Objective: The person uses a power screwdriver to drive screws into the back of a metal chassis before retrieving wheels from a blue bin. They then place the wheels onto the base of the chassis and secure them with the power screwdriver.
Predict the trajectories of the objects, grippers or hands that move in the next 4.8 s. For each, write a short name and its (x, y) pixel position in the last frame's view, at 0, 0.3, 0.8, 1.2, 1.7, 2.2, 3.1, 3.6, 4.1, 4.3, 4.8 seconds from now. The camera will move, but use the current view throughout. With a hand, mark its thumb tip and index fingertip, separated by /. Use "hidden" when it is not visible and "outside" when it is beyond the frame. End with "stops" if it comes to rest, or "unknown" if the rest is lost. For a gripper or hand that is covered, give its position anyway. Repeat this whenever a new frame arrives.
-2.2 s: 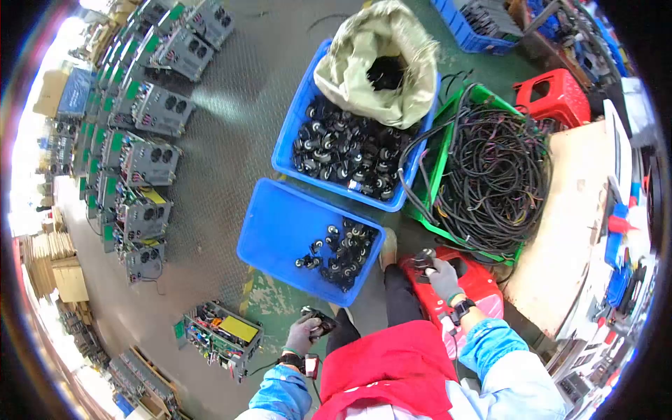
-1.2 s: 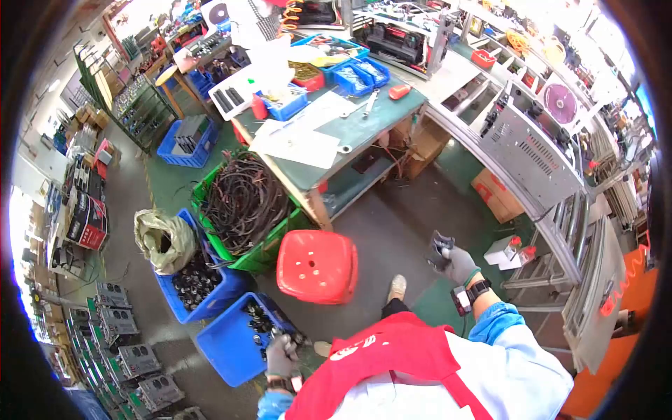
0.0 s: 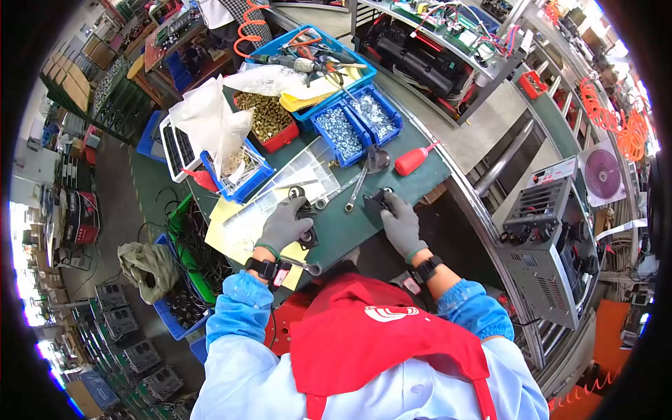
pneumatic power screwdriver: hidden hidden hidden hidden (564, 386) (564, 386) (558, 388) (534, 370) (512, 349) (508, 347) (516, 341)
handful of brass screws: hidden hidden hidden hidden hidden hidden (499, 337) (517, 334) (507, 303) (501, 288) (507, 282)
left hand: (307, 220)/(299, 200) (282, 138)/(275, 130) (279, 120)/(275, 101) (286, 122)/(281, 116) (286, 114)/(281, 107) (441, 209)/(451, 199) (510, 323)/(508, 322) (522, 326)/(521, 331) unknown
right hand: (387, 211)/(388, 195) (418, 233)/(415, 225) (453, 317)/(452, 315) (449, 303)/(450, 300) (453, 335)/(453, 333) (543, 371)/(542, 371) (565, 384)/(561, 381) (527, 381)/(524, 357) (502, 363)/(507, 332) (498, 360)/(504, 329) (517, 351)/(500, 335)

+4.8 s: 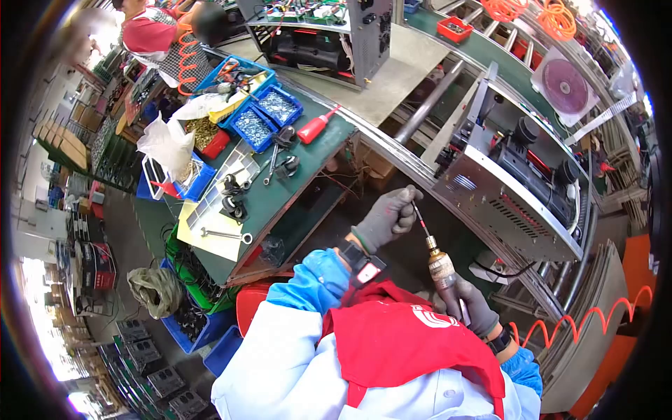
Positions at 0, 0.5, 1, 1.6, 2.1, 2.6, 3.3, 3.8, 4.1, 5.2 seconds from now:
pneumatic power screwdriver: (443, 273) (434, 267) (454, 265) (458, 266) (456, 266) (452, 266) (453, 262) (455, 260) (452, 260) (514, 351)
black swivel caster wheel: (287, 167) (287, 167) (287, 167) (287, 167) (281, 164) (283, 164) (284, 164) (279, 152) (281, 166) (530, 262)
handful of brass screws: (410, 202) (397, 197) (330, 190) hidden hidden hidden hidden hidden hidden hidden
left hand: (408, 191)/(417, 201) (392, 187)/(406, 192) (325, 175)/(330, 174) (307, 161)/(293, 159) (299, 159)/(290, 157) (305, 160)/(294, 156) (303, 160)/(289, 154) (289, 150)/(283, 162) (293, 160)/(286, 175) (524, 262)/(518, 276)
right hand: (455, 288)/(432, 273) (441, 281)/(429, 256) (456, 279)/(447, 254) (460, 280)/(454, 259) (458, 283)/(451, 263) (454, 281)/(448, 260) (458, 277)/(449, 254) (458, 277)/(451, 257) (454, 276)/(450, 258) (500, 361)/(507, 328)

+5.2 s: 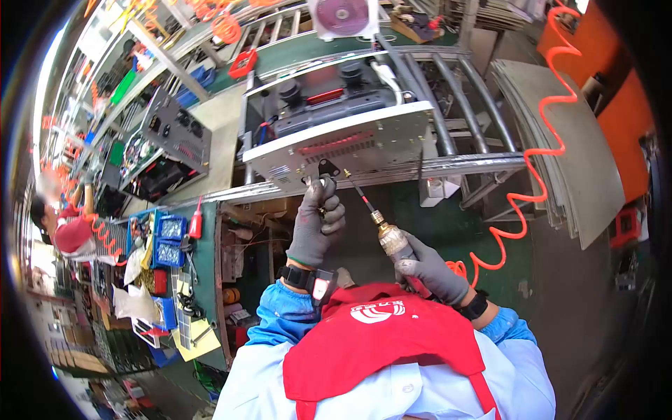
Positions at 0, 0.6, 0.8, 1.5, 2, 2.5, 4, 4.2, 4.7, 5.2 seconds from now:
pneumatic power screwdriver: (397, 247) (443, 235) (448, 207) (446, 188) (445, 185) (443, 188) (436, 236) (434, 215) (427, 188) (423, 183)
black swivel caster wheel: (323, 174) (403, 167) (418, 140) (417, 126) (417, 127) (415, 129) stops
handful of brass screws: hidden hidden hidden hidden hidden hidden (381, 180) (396, 157) hidden hidden
left hand: (312, 181)/(323, 194) (415, 177)/(411, 178) (428, 151)/(423, 152) (427, 134)/(422, 135) (427, 133)/(423, 133) (416, 134)/(413, 137) (387, 166)/(392, 182) (397, 151)/(406, 161) (425, 175)/(431, 194) (423, 169)/(429, 188)
right hand: (398, 266)/(391, 233) (447, 246)/(435, 224) (450, 217)/(442, 198) (451, 188)/(440, 187) (447, 185)/(436, 184) (443, 190)/(435, 183) (447, 240)/(425, 240) (435, 224)/(426, 207) (420, 195)/(419, 179) (417, 190)/(415, 177)

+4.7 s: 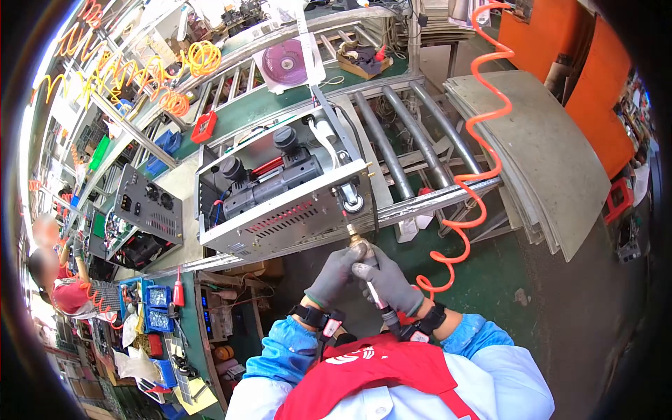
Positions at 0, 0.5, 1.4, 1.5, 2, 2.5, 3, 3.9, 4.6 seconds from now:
pneumatic power screwdriver: (364, 257) (359, 255) (348, 318) (344, 320) (320, 327) (270, 315) (248, 314) (269, 318) (391, 307)
black swivel caster wheel: (174, 312) (174, 312) (174, 312) (174, 312) (174, 312) (174, 312) (173, 310) (215, 305) (341, 266)
handful of brass screws: hidden hidden (285, 285) (282, 289) (266, 294) hidden hidden hidden hidden
left hand: (359, 246)/(370, 262) (354, 242)/(366, 257) (274, 270)/(289, 269) (275, 277)/(285, 269) (261, 290)/(268, 279) (189, 314)/(194, 311) (171, 315)/(170, 313) (202, 303)/(211, 305) (349, 276)/(348, 270)
right hand: (356, 267)/(358, 247) (352, 263)/(354, 246) (347, 340)/(345, 306) (342, 340)/(340, 308) (323, 330)/(317, 326) (268, 320)/(277, 316) (241, 320)/(255, 317) (266, 330)/(270, 310) (392, 322)/(383, 302)

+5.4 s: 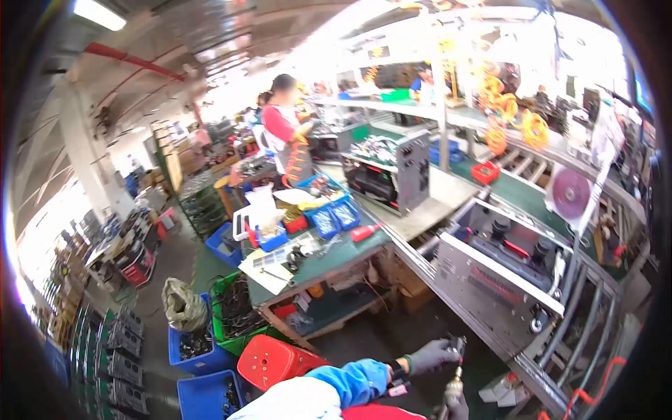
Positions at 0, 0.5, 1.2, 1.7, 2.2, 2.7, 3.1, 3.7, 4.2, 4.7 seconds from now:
pneumatic power screwdriver: (455, 395) (453, 396) (471, 396) (492, 384) (499, 377) (497, 379) (496, 379) (475, 406) (442, 414) (434, 416)
black swivel caster wheel: (456, 345) (458, 347) (488, 355) (510, 344) stops
left hand: (461, 355)/(459, 354) (463, 356)/(461, 356) (488, 361)/(487, 361) (511, 351)/(509, 349) (512, 348)/(511, 342) (510, 348)/(511, 341) (511, 348)/(511, 344) (483, 352)/(486, 352) (454, 357)/(452, 362) (447, 363)/(446, 367)
right hand: (448, 396)/(447, 390) (452, 394)/(451, 389) (465, 397)/(473, 390) (485, 383)/(498, 378) (494, 377)/(496, 374) (493, 378)/(496, 375) (491, 376)/(496, 374) (469, 406)/(475, 400) (435, 419)/(442, 406) outside/(433, 411)

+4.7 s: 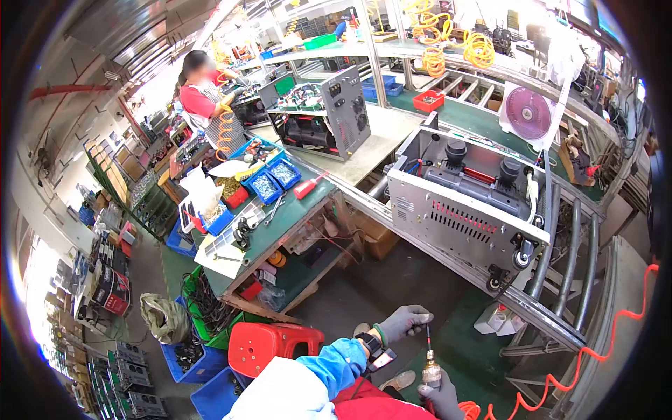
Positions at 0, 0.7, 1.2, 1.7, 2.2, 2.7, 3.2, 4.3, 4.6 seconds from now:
pneumatic power screwdriver: (432, 378) (430, 378) (438, 366) (445, 352) (467, 325) (470, 315) (470, 312) (355, 310) (320, 277)
handful of brass screws: (417, 328) hidden hidden hidden hidden hidden hidden (328, 275) (298, 245)
left hand: (430, 316)/(430, 319) (429, 321)/(429, 323) (446, 303)/(448, 304) (451, 297)/(454, 301) (470, 315)/(468, 326) (473, 306)/(471, 316) (474, 305)/(475, 311) (329, 260)/(337, 261) (298, 233)/(305, 233)
right hand: (424, 388)/(429, 372) (425, 387)/(427, 370) (431, 372)/(438, 355) (436, 355)/(448, 341) (461, 324)/(472, 316) (464, 313)/(474, 307) (461, 315)/(473, 309) (342, 322)/(362, 302) (307, 286)/(327, 272)

